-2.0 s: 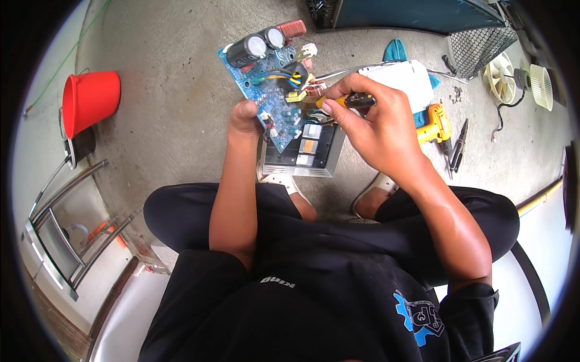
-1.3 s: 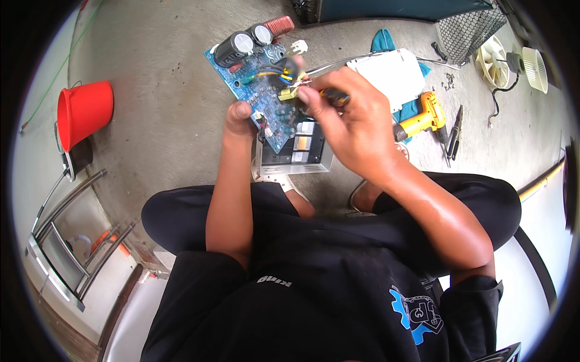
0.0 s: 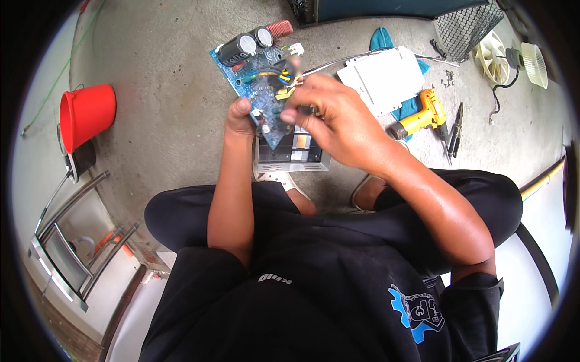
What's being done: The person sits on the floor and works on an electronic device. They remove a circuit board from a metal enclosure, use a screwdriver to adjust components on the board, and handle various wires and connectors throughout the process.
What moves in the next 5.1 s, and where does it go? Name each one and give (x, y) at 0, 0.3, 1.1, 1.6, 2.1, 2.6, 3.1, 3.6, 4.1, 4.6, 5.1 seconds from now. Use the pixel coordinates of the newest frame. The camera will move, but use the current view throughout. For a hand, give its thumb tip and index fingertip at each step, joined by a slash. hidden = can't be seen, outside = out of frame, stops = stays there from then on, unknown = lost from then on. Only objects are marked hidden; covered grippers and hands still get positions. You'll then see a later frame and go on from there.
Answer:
blue circuit board with wires: (260, 81) (261, 81) (248, 86) (252, 84) (239, 82) (251, 78) (253, 82) (254, 82) (257, 81) (255, 79) (250, 78)
yellow and black paintbrush: (306, 110) (313, 93) (342, 71) (316, 110) (375, 56) (318, 113) (317, 100) (313, 92) (304, 102) (304, 117) (309, 127)
left hand: (251, 104)/(281, 55) (247, 102)/(280, 56) (209, 106)/(265, 43) (232, 110)/(271, 51) (204, 91)/(249, 47) (208, 75)/(223, 58) (205, 76)/(249, 54) (210, 74)/(249, 57) (214, 71)/(247, 55) (213, 71)/(239, 56) (204, 73)/(243, 52)
right hand: (291, 109)/(295, 101) (297, 111)/(298, 104) (334, 61)/(338, 65) (315, 121)/(310, 113) (363, 51)/(369, 55) (309, 105)/(317, 107) (296, 92)/(307, 93) (295, 91)/(304, 92) (285, 117)/(286, 110) (290, 119)/(289, 113) (295, 118)/(297, 114)

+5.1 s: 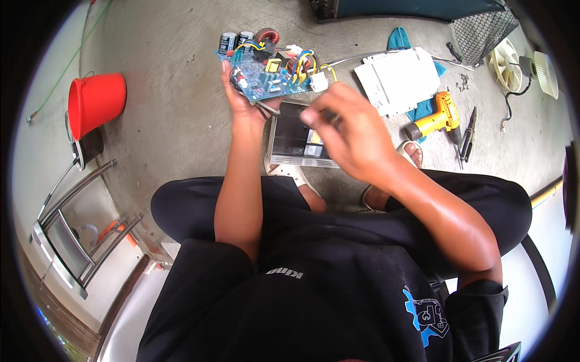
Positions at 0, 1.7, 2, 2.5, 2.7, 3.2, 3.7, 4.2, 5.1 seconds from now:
yellow and black paintbrush: (328, 120) (337, 73) (326, 79) (331, 95) (333, 88) (321, 112) (350, 86) (333, 89) (333, 96)
left hand: (219, 62)/(260, 43) (222, 64)/(266, 45) (226, 61)/(266, 43) (214, 64)/(266, 41) (223, 62)/(274, 41) (219, 61)/(269, 42) (218, 65)/(273, 41) (221, 68)/(270, 43) (223, 59)/(274, 39)
right hand: (314, 110)/(316, 106) (316, 71)/(333, 76) (310, 78)/(324, 79) (324, 100)/(327, 92) (330, 94)/(325, 85) (325, 102)/(318, 93) (345, 92)/(343, 84) (332, 91)/(325, 82) (331, 94)/(322, 88)

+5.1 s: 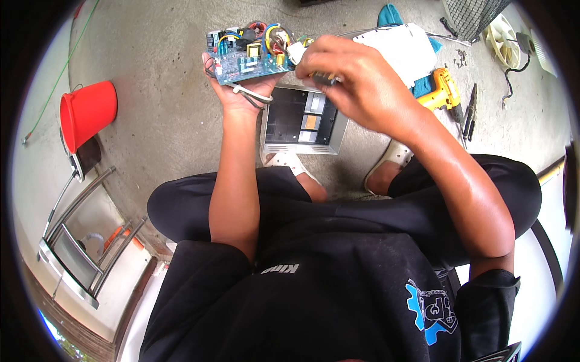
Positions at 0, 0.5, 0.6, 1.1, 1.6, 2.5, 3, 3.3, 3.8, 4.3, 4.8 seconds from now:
blue circuit board with wires: (249, 57) (249, 62) (249, 61) (248, 59) (243, 57) (249, 67) (251, 65) (260, 65) (262, 68) (268, 69) (262, 67)
yellow and black paintbrush: (319, 78) (348, 29) (343, 30) (319, 49) (377, 53) (339, 37) (329, 45) (331, 57) (336, 49) (351, 51) (352, 51)
left hand: (202, 53)/(255, 27) (203, 63)/(255, 32) (201, 65)/(253, 32) (204, 63)/(249, 33) (209, 69)/(231, 30) (224, 81)/(256, 25) (229, 73)/(254, 25) (237, 73)/(267, 30) (243, 78)/(264, 25) (242, 86)/(274, 23) (233, 81)/(271, 21)
right hand: (317, 76)/(306, 70) (332, 22)/(336, 29) (327, 33)/(333, 35) (309, 54)/(309, 45) (367, 47)/(377, 43) (318, 22)/(334, 24) (315, 49)/(335, 47) (316, 67)/(349, 59) (311, 55)/(335, 54) (341, 25)/(347, 50) (344, 20)/(362, 43)

